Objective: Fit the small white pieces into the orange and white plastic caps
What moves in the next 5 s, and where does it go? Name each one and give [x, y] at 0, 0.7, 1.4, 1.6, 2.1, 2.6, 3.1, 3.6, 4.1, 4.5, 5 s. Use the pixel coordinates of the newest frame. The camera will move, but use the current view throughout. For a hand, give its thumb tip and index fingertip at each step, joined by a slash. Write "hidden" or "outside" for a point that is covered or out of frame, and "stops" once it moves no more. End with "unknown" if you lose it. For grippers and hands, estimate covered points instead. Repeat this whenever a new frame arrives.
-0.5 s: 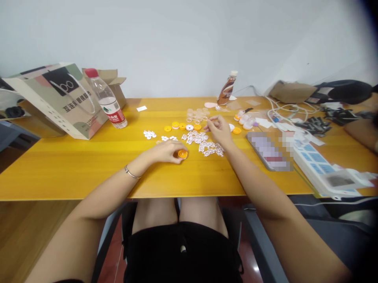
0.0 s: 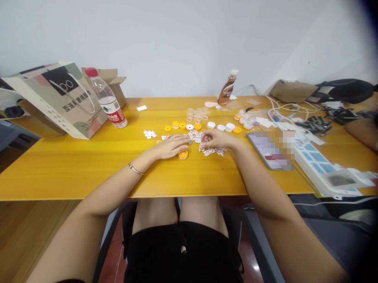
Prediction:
white patterned plastic piece: hidden [189, 143] [183, 145] [184, 142] [183, 137] [183, 137] [184, 139] stops
left hand: [186, 147]/[192, 141] [184, 145]/[187, 146] [185, 147]/[185, 148] [183, 144]/[183, 144] [183, 136]/[182, 136] [183, 138]/[181, 134] [185, 140]/[185, 137] [184, 139]/[185, 137] [183, 138]/[186, 137] [184, 137]/[185, 137] [187, 144]/[191, 141]
right hand: [200, 148]/[203, 142] [203, 145]/[206, 142] [194, 135]/[195, 132] [192, 135]/[194, 134] [188, 136]/[191, 135] [187, 137]/[190, 136] [187, 138]/[188, 138] [187, 139]/[188, 139] [187, 140]/[187, 139] [188, 136]/[190, 137] [194, 131]/[196, 126]

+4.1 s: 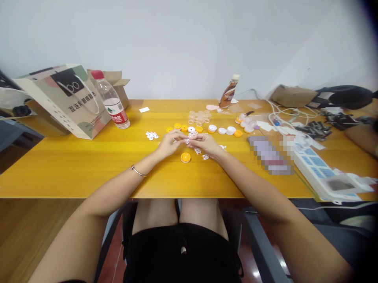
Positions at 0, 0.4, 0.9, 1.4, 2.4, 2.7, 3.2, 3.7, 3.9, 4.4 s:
white patterned plastic piece: [187, 141] [188, 139] [188, 139] [189, 139] [187, 137] [188, 137] [189, 137] [185, 142] [185, 148] [187, 151]
left hand: [185, 140]/[188, 139] [186, 139]/[187, 139] [188, 146]/[193, 143] [188, 143]/[186, 143] [187, 137]/[185, 138] [186, 138]/[184, 139] [188, 139]/[186, 139] [187, 143]/[183, 141] [188, 149]/[186, 147] [189, 155]/[186, 155]
right hand: [188, 142]/[189, 141] [190, 138]/[192, 140] [196, 133]/[198, 128] [192, 138]/[192, 133] [186, 140]/[184, 133] [186, 141]/[185, 134] [185, 142]/[185, 136] [187, 165]/[188, 151] [187, 161]/[190, 154] [187, 159]/[189, 154]

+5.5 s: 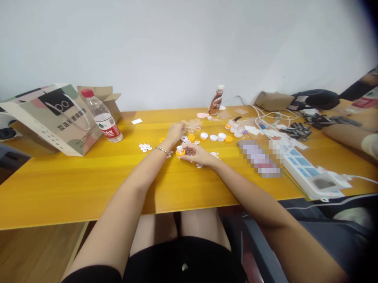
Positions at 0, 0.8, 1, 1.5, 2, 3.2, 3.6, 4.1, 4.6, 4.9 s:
orange and white round cap: [180, 153] [181, 149] [181, 150] [178, 153] [179, 151] [178, 152] [180, 151] [179, 153] [178, 150] [209, 124]
white patterned plastic piece: [180, 149] [180, 146] [179, 148] [176, 148] [176, 149] [175, 149] [175, 148] [176, 146] [176, 145] [210, 120]
clear plastic dome cover: hidden [174, 143] [175, 146] [176, 146] [175, 148] [174, 149] [174, 147] [175, 151] [176, 144] [210, 119]
left hand: [185, 129]/[187, 129] [176, 146]/[176, 140] [176, 148]/[175, 144] [171, 148]/[178, 141] [174, 147]/[175, 142] [173, 149]/[175, 146] [172, 148]/[175, 143] [173, 151]/[177, 150] [169, 149]/[173, 142] [148, 143]/[149, 144]
right hand: [181, 158]/[181, 152] [181, 154]/[179, 149] [180, 154]/[177, 149] [179, 152]/[174, 153] [176, 156]/[173, 150] [175, 156]/[171, 151] [176, 155]/[172, 150] [176, 157]/[172, 152] [180, 148]/[178, 149] [204, 124]/[206, 124]

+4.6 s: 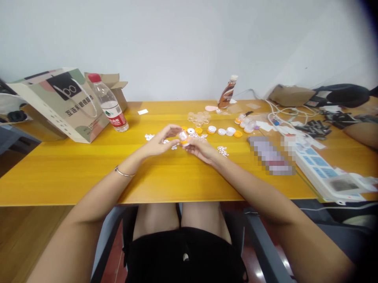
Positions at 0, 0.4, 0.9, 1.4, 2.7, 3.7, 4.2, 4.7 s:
orange and white round cap: [185, 142] [219, 116] hidden hidden hidden hidden hidden hidden
white patterned plastic piece: [183, 137] [220, 112] hidden hidden hidden hidden hidden hidden
clear plastic dome cover: [183, 136] [220, 111] hidden hidden hidden hidden hidden hidden
orange round cap: hidden [169, 132] [169, 132] [169, 132] [169, 132] [179, 157] stops
small white round disc: hidden hidden hidden [154, 138] [179, 156] hidden hidden hidden
left hand: [176, 141]/[180, 133] [154, 134]/[155, 135] [146, 120]/[149, 132] [154, 133]/[154, 134] [168, 134]/[169, 136] [164, 142]/[164, 144] [162, 148]/[163, 150] unknown
right hand: [187, 140]/[185, 141] [214, 116]/[216, 117] [227, 117]/[233, 115] unknown

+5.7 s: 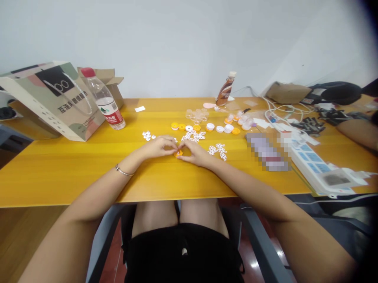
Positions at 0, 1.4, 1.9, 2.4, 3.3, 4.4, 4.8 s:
orange round cap: [179, 153] [178, 153] [178, 152] [179, 152] hidden [185, 139] [185, 140]
left hand: [177, 152]/[178, 153] [177, 154]/[178, 155] [176, 154]/[176, 156] [176, 153]/[177, 154] [178, 152]/[176, 152] [164, 134]/[166, 136] [161, 138]/[165, 140]
right hand: [178, 156]/[179, 151] [178, 156]/[177, 155] [178, 156]/[177, 156] [178, 155]/[178, 153] [178, 155]/[179, 157] [184, 142]/[184, 136] [184, 143]/[184, 137]

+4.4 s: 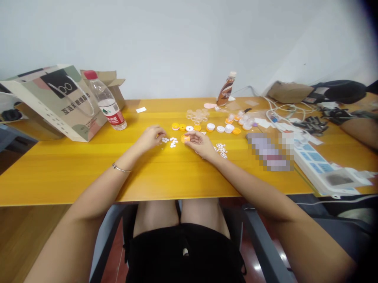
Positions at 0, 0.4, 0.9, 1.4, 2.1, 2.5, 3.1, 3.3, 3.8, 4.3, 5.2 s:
left hand: [165, 135]/[166, 136] [162, 138]/[166, 140] [165, 139]/[165, 140] [178, 140]/[178, 135] [179, 143]/[180, 138] [180, 144]/[181, 144] [177, 140]/[177, 141] [169, 138]/[170, 139] [174, 144]/[176, 145] [173, 140]/[173, 142] [178, 142]/[178, 141]

